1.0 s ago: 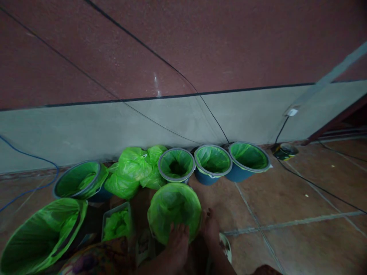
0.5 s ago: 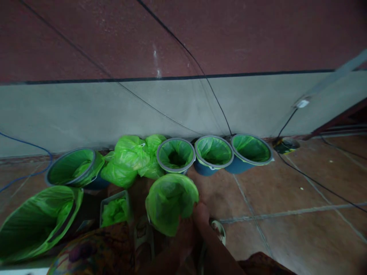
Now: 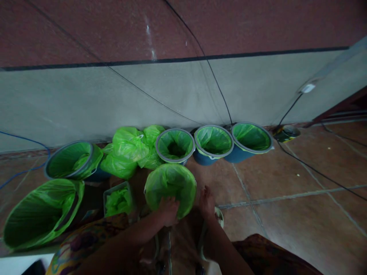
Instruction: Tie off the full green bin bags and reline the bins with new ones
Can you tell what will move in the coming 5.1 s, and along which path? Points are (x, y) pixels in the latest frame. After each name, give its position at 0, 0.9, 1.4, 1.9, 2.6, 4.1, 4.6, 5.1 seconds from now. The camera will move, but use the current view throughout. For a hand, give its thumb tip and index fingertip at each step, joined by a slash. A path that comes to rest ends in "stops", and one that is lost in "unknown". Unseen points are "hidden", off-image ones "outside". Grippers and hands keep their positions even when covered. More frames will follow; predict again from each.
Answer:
round bin lined with a green bag: (170, 191) (171, 193) (172, 193) (174, 194) (174, 196) (178, 204) stops
left hand: (179, 219)/(179, 203) (187, 181)/(189, 185) (163, 165)/(161, 164) (165, 167)/(163, 164) (166, 172)/(166, 167) (168, 178)/(169, 174) (162, 184)/(157, 177) (158, 187)/(151, 181)
right hand: (204, 190)/(205, 187) (198, 189)/(197, 185) (191, 174)/(191, 176) (194, 171)/(192, 171) (183, 172)/(183, 172) (183, 176)/(183, 174) (178, 173)/(176, 170) (186, 174)/(185, 166)

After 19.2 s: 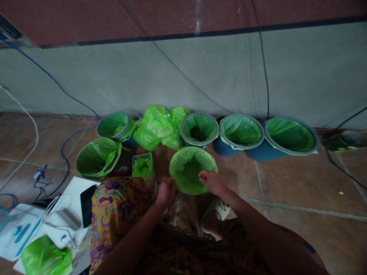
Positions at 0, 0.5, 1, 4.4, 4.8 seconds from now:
right hand: (202, 179)/(200, 178) (200, 194)/(195, 194) (206, 191)/(197, 184) (201, 196)/(197, 195) (204, 192)/(200, 192)

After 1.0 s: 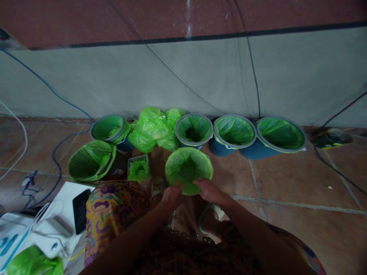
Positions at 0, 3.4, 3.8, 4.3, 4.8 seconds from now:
right hand: (202, 190)/(194, 185) (197, 196)/(193, 195) (200, 191)/(197, 193) (198, 193)/(195, 193) (204, 190)/(200, 190)

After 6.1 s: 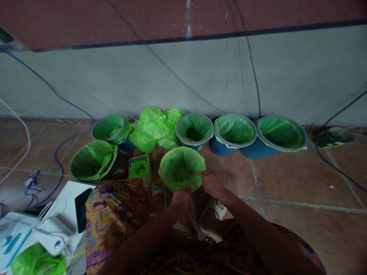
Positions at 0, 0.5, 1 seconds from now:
left hand: (186, 195)/(188, 191) (172, 188)/(178, 183) (183, 197)/(186, 192)
right hand: (204, 182)/(197, 179) (204, 186)/(198, 185) (198, 192)/(196, 192)

